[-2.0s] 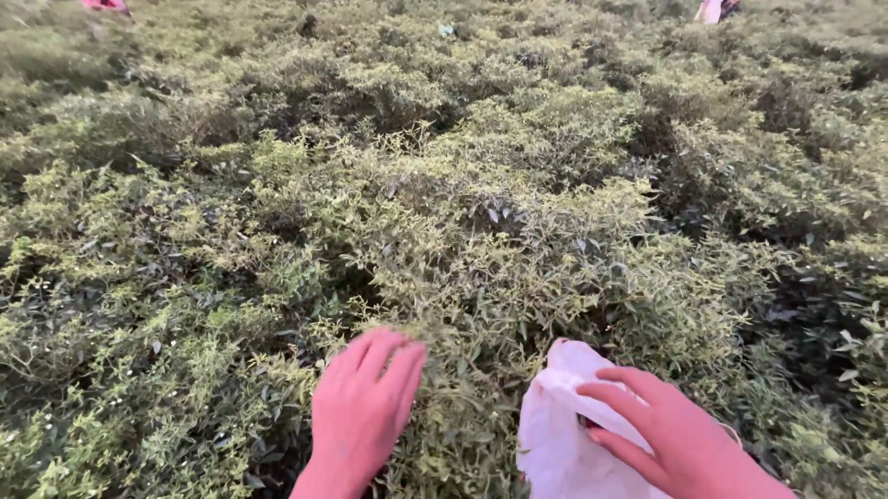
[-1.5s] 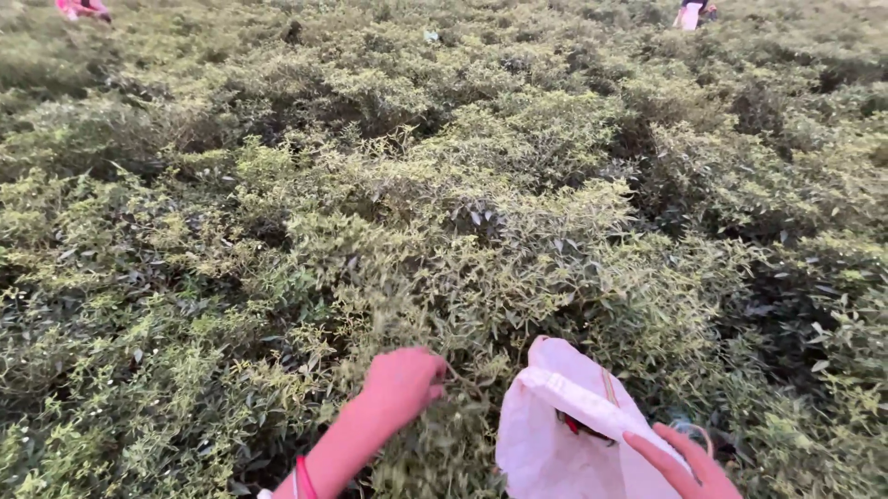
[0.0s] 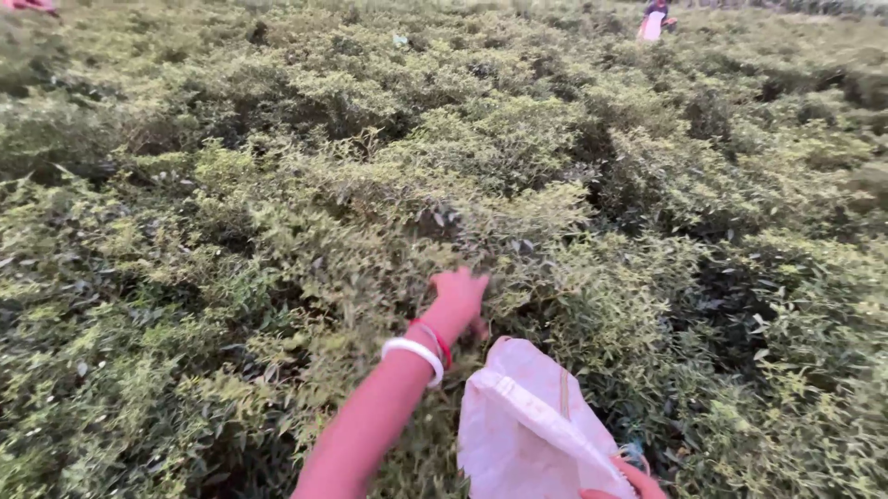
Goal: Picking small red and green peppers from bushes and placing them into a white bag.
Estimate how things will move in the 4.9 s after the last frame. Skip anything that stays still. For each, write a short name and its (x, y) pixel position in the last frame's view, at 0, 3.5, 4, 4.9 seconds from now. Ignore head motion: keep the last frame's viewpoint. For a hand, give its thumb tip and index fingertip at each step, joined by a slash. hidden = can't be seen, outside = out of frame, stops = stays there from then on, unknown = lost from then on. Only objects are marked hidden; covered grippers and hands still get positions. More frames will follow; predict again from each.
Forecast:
white woven sack: (534, 430) (541, 456) (562, 450) (562, 450)
left hand: (479, 314)/(479, 276) (438, 287)/(445, 283) outside/(479, 491) (377, 441)/(401, 385)
right hand: (596, 489)/(602, 458) outside/(624, 494) unknown

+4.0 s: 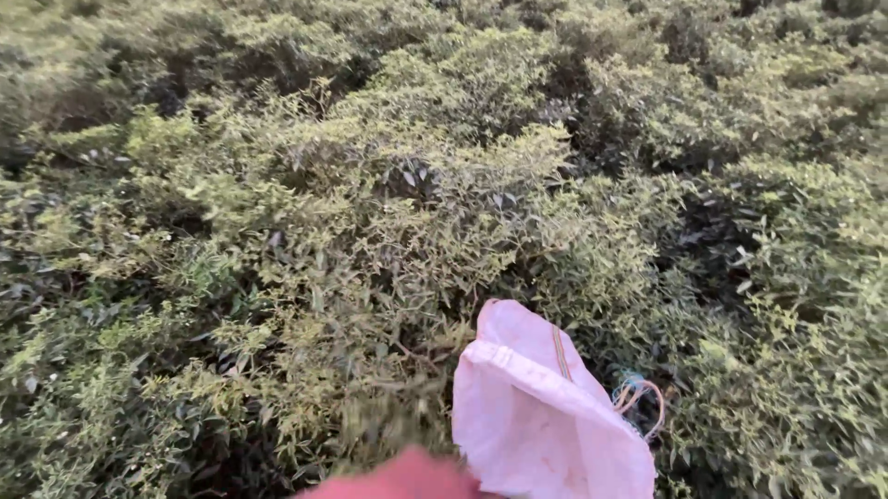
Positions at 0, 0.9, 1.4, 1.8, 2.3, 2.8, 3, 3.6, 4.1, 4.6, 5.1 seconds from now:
left hand: (456, 490)/(473, 464) (365, 418)/(384, 359) (428, 231)/(424, 197) (460, 302)/(460, 239) (462, 221)/(463, 203) (471, 269)/(473, 247) (481, 204)/(486, 195) (493, 242)/(492, 240) (484, 254)/(480, 242) (467, 221)/(464, 212) (464, 243)/(463, 239)

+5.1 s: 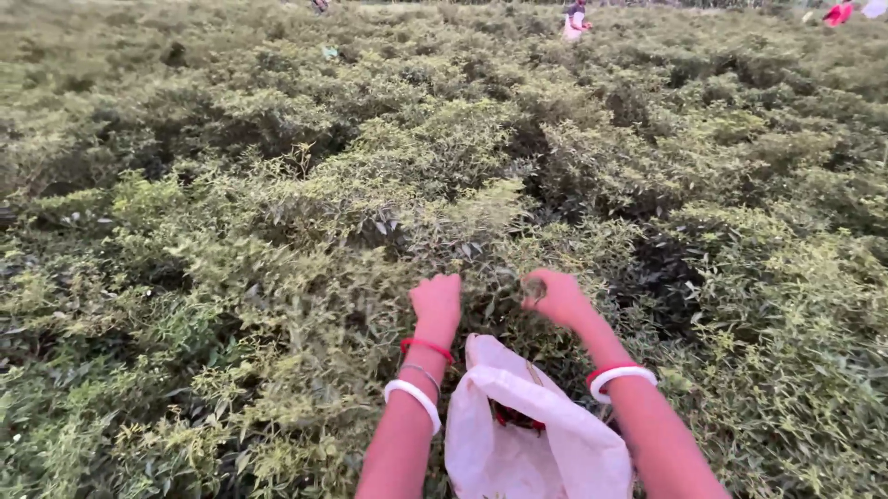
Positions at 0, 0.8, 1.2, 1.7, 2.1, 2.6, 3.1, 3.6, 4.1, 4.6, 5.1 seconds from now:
left hand: (450, 289)/(448, 285) (469, 301)/(470, 298) (475, 316)/(468, 284) (450, 310)/(451, 296) (472, 317)/(463, 282) (458, 293)/(456, 290) (456, 336)/(451, 310) (465, 303)/(466, 288) (448, 339)/(447, 320) (481, 323)/(474, 286) (456, 320)/(464, 313)
right hand: (523, 303)/(525, 281) (539, 306)/(542, 290) (532, 313)/(536, 279) (537, 310)/(538, 298) (520, 321)/(535, 285) (542, 295)/(541, 275) (522, 327)/(518, 314) (511, 308)/(507, 284) (520, 305)/(509, 294) (529, 323)/(515, 313) (522, 319)/(520, 305)

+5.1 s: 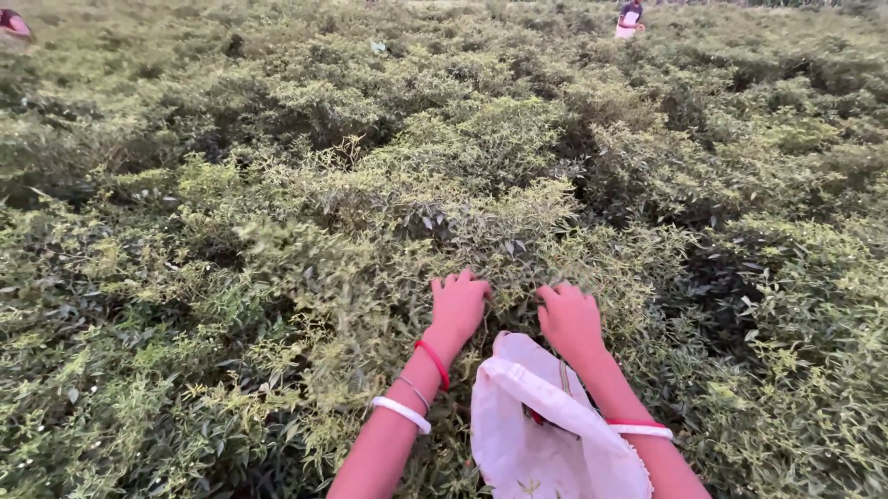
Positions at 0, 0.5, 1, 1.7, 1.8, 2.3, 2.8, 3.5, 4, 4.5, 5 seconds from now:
left hand: (478, 303)/(486, 297) (479, 312)/(483, 292) (489, 306)/(487, 280) (483, 320)/(484, 291) (472, 318)/(475, 303) (487, 302)/(485, 281) (488, 285)/(489, 276) (490, 291)/(489, 279) (487, 303)/(492, 293) (496, 315)/(490, 296) (495, 299)/(487, 274)
right hand: (542, 306)/(541, 292) (547, 293)/(547, 276) (546, 287)/(541, 279) (551, 285)/(542, 279) (548, 284)/(541, 275) (551, 290)/(543, 284) (549, 298)/(545, 291) (550, 294)/(549, 286) (546, 289)/(546, 270) (551, 283)/(546, 275) (555, 290)/(549, 284)

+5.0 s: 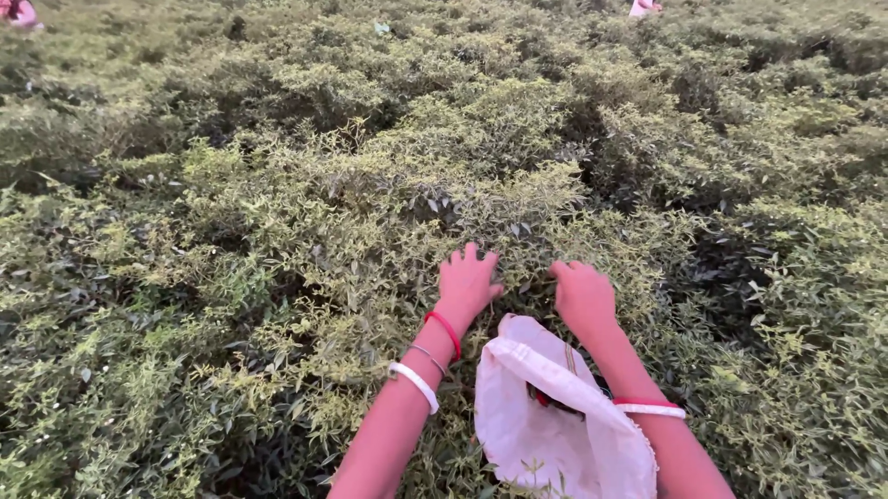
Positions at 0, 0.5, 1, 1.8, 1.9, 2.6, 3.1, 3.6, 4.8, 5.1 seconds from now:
left hand: (499, 287)/(491, 262) (489, 298)/(488, 286) (480, 303)/(483, 288) (486, 292)/(487, 288) (489, 287)/(491, 283) (491, 283)/(490, 280) (482, 299)/(485, 280) (496, 303)/(500, 268) (488, 277)/(492, 268) (502, 301)/(499, 263)
right hand: (561, 279)/(554, 273) (553, 276)/(548, 266) (554, 275)/(545, 262) (534, 275)/(528, 257) (533, 288)/(525, 264) (519, 299)/(510, 271) (534, 278)/(530, 260) (546, 277)/(538, 270) (564, 290)/(553, 282) (551, 275)/(541, 260)

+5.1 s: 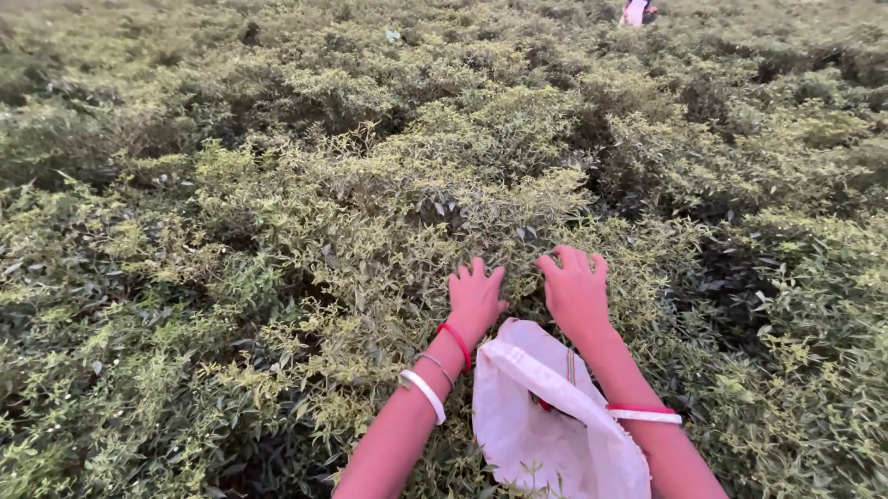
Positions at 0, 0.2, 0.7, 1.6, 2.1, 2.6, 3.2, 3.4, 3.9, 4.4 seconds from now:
left hand: (503, 304)/(500, 267) (492, 296)/(491, 284) (501, 307)/(503, 279) (494, 301)/(497, 292) (496, 311)/(495, 288) (493, 304)/(496, 274) (488, 290)/(490, 283) (504, 283)/(509, 271) (501, 293)/(500, 291) (494, 301)/(490, 290)
right hand: (550, 279)/(541, 264) (561, 288)/(552, 269) (550, 277)/(541, 260) (546, 287)/(542, 269) (545, 280)/(540, 269) (547, 293)/(537, 286) (556, 293)/(549, 281) (554, 290)/(545, 283) (565, 297)/(560, 278) (564, 299)/(555, 277)

